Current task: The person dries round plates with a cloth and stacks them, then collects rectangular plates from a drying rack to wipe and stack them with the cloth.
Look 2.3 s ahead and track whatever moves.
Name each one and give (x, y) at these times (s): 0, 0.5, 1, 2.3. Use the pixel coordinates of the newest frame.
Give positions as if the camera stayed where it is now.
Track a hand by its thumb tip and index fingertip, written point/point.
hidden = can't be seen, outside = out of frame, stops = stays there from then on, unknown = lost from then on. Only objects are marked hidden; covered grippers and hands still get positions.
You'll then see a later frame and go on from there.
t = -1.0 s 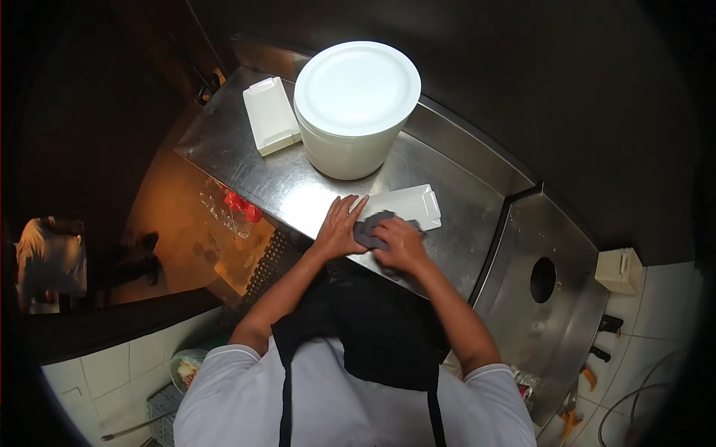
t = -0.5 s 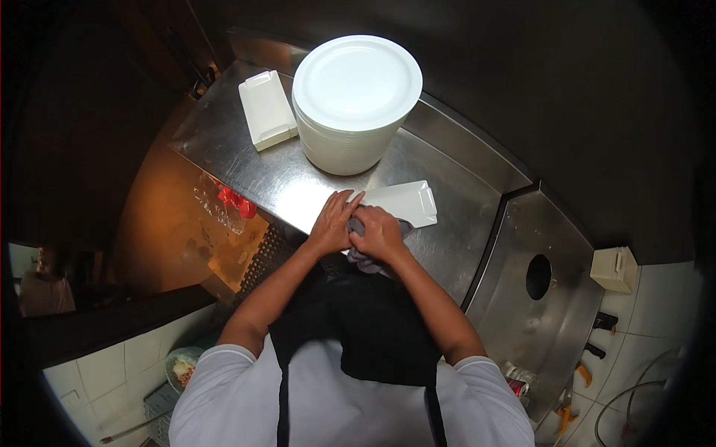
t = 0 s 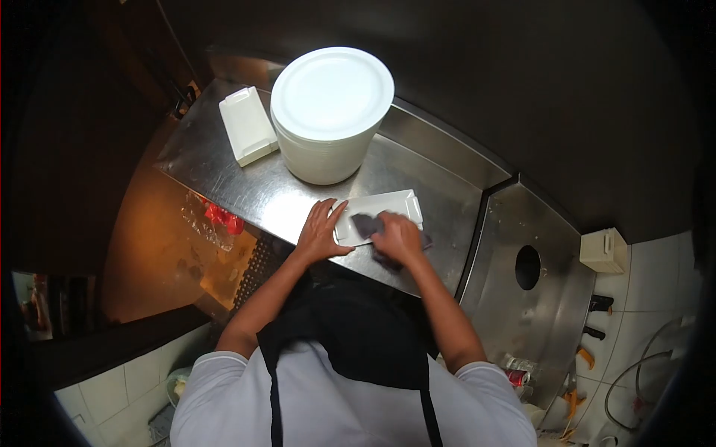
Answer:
white rectangular plate: (378, 215) (393, 210) (401, 213) (273, 249)
gray cloth: (380, 235) (427, 292) (447, 274) (302, 176)
left hand: (351, 247)/(346, 200) (384, 241)/(393, 202) (409, 212)/(414, 212) (277, 225)/(304, 236)
right hand: (377, 234)/(382, 218) (451, 287)/(434, 275) (427, 288)/(451, 262) (304, 203)/(322, 179)

